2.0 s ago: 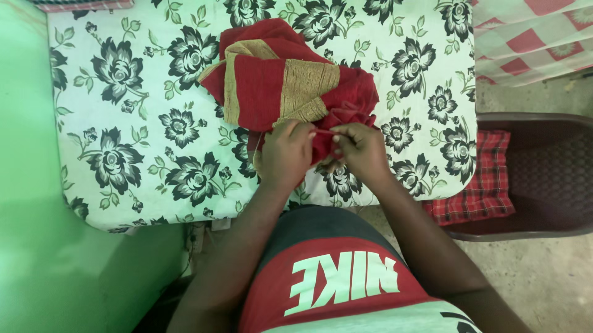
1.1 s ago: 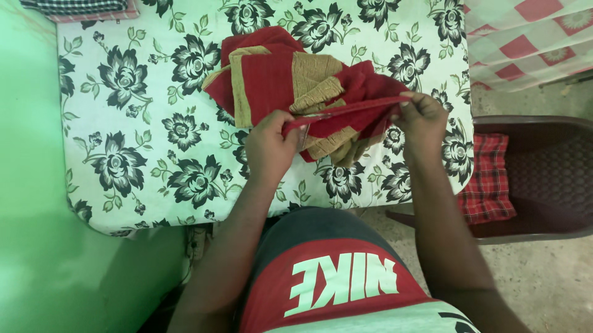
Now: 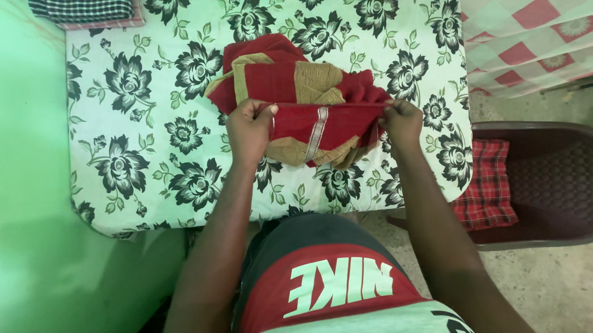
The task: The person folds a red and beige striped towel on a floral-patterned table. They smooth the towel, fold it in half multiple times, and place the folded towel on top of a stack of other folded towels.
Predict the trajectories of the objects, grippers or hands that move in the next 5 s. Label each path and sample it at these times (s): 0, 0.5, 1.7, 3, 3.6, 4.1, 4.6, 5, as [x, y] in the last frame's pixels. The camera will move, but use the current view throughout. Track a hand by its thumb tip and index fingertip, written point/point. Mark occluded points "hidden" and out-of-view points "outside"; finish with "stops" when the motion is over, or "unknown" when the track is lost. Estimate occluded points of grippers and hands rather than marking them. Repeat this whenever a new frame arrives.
red and beige striped towel: [298, 102] [294, 97] [290, 105] [293, 103] [294, 101] [287, 99] stops
left hand: [273, 107]/[270, 112] [292, 111]/[292, 114] [325, 168]/[328, 162] [323, 173]/[328, 164] [320, 166]/[327, 160] [322, 165]/[329, 159] stops
right hand: [386, 106]/[383, 104] [388, 144]/[399, 131] [337, 169]/[340, 157] [332, 174]/[336, 165] [334, 169]/[333, 166] [330, 167]/[336, 168] stops

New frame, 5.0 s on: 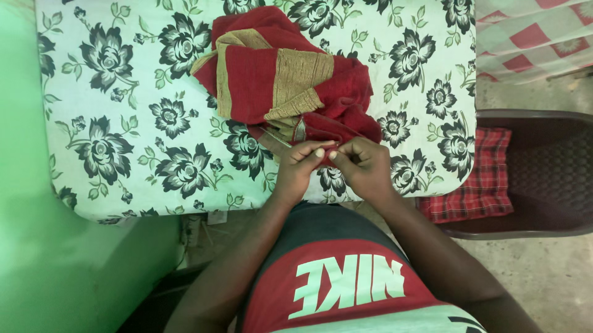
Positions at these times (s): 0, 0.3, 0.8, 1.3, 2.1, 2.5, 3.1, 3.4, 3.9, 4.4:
red and beige striped towel: [285, 80] [286, 81] [283, 81] [281, 80] [268, 88] [266, 90] [265, 84] [269, 77] [274, 88] [278, 81]
left hand: [322, 151]/[332, 143] [321, 153]/[330, 144] [325, 155]/[330, 144] [311, 147]/[318, 145] [274, 148]/[282, 145] [228, 128]/[237, 126] [226, 116]/[236, 116] [166, 121]/[183, 119] [207, 122]/[219, 119] [224, 134]/[234, 132]
right hand: [333, 153]/[341, 158] [332, 152]/[341, 159] [331, 152]/[339, 157] [322, 164]/[327, 153] [296, 132]/[296, 100] [309, 123]/[310, 120] [286, 175]/[298, 126] [305, 126]/[320, 78] [305, 134]/[306, 124] [309, 70]/[306, 62]

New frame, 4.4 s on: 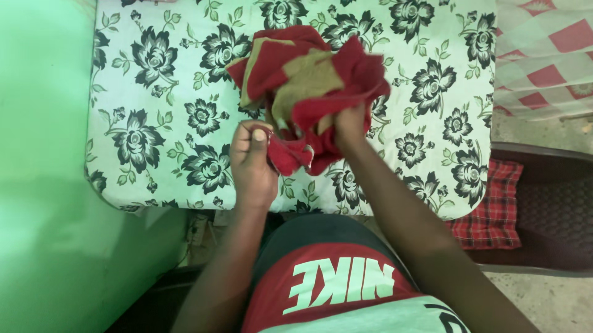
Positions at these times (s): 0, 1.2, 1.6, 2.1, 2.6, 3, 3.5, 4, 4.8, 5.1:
red and beige striped towel: [310, 91] [309, 74] [303, 79] [303, 79] [304, 81] [304, 83] [306, 85] [307, 86] [302, 82] [299, 82]
left hand: [258, 129]/[267, 129] [264, 140]/[269, 135] [258, 149]/[265, 148] [251, 144]/[257, 143] [247, 154]/[253, 155] [241, 144]/[246, 145] [241, 132]/[244, 129] [241, 129]/[244, 125] [228, 123]/[232, 119] [224, 121]/[228, 119]
right hand: [338, 87]/[335, 79] [292, 162]/[301, 153] [301, 153]/[308, 152] [297, 149]/[296, 142] [284, 167]/[292, 161] [290, 161]/[299, 154] [302, 153]/[307, 149] [305, 162]/[307, 157] [308, 156]/[318, 152] [310, 157]/[324, 155]

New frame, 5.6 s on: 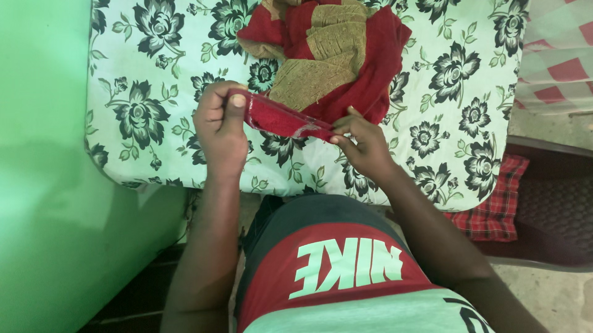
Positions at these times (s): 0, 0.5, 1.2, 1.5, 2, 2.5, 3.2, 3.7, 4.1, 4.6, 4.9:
red and beige striped towel: [325, 61] [326, 64] [332, 69] [330, 67] [333, 67] [332, 65] [334, 63] [332, 59] [333, 61] [335, 69] [338, 71]
left hand: [239, 95]/[243, 93] [239, 106]/[242, 102] [247, 127]/[245, 120] [265, 136]/[246, 137] [255, 118]/[249, 116] [265, 131]/[267, 118] [310, 145]/[316, 120] [307, 141]/[301, 141] [308, 131]/[303, 129] [302, 137]/[295, 134] [294, 131]/[285, 130]
right hand: [331, 138]/[337, 135] [337, 131]/[345, 132] [336, 132]/[337, 129] [333, 135]/[335, 132] [332, 137]/[334, 137] [329, 139]/[333, 136] [317, 147]/[321, 142] [320, 146]/[321, 142] [322, 142]/[328, 122] [321, 144]/[334, 127] [329, 147]/[335, 144]

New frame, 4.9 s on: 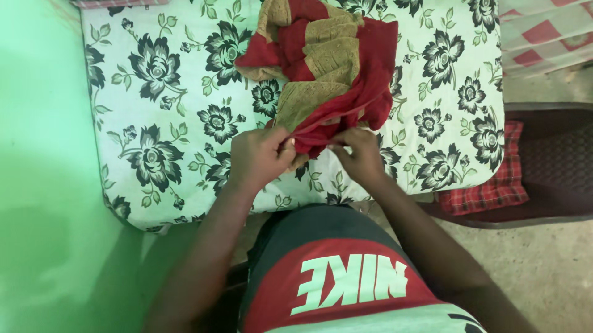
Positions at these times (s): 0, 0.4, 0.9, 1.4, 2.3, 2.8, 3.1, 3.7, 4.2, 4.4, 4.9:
red and beige striped towel: [322, 74] [319, 78] [332, 74] [343, 65] [333, 70] [335, 72] [332, 70] [338, 66] [336, 70] [342, 72] [342, 70]
left hand: [293, 141]/[284, 141] [289, 141]/[279, 142] [298, 140]/[289, 141] [306, 140]/[296, 142] [277, 115]/[269, 121] [276, 106]/[270, 110] [291, 107]/[276, 88] [345, 132]/[347, 116] [340, 131]/[331, 133] [327, 121]/[322, 123] [326, 125]/[320, 127]
right hand: [328, 147]/[334, 143] [338, 135]/[342, 133] [356, 126]/[353, 118] [358, 117]/[359, 116] [354, 129]/[361, 115] [349, 132]/[354, 130] [349, 131]/[353, 130] [343, 132]/[347, 129] [353, 137]/[355, 123] [362, 135]/[383, 112] [351, 117]/[356, 106]

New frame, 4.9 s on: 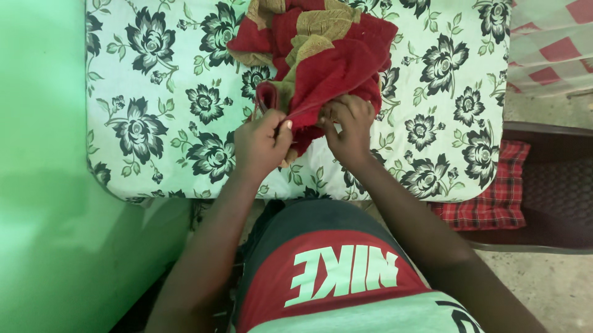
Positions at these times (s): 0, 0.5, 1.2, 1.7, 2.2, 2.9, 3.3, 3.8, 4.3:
left hand: [290, 121]/[285, 122] [282, 120]/[278, 119] [274, 117]/[268, 118] stops
right hand: [324, 119]/[327, 108] [325, 103]/[332, 99] [325, 115]/[326, 109] [319, 116]/[320, 109] [324, 115]/[319, 101] [336, 120]/[339, 117] [340, 126]/[346, 121] [342, 129]/[347, 126] [340, 129]/[351, 131]

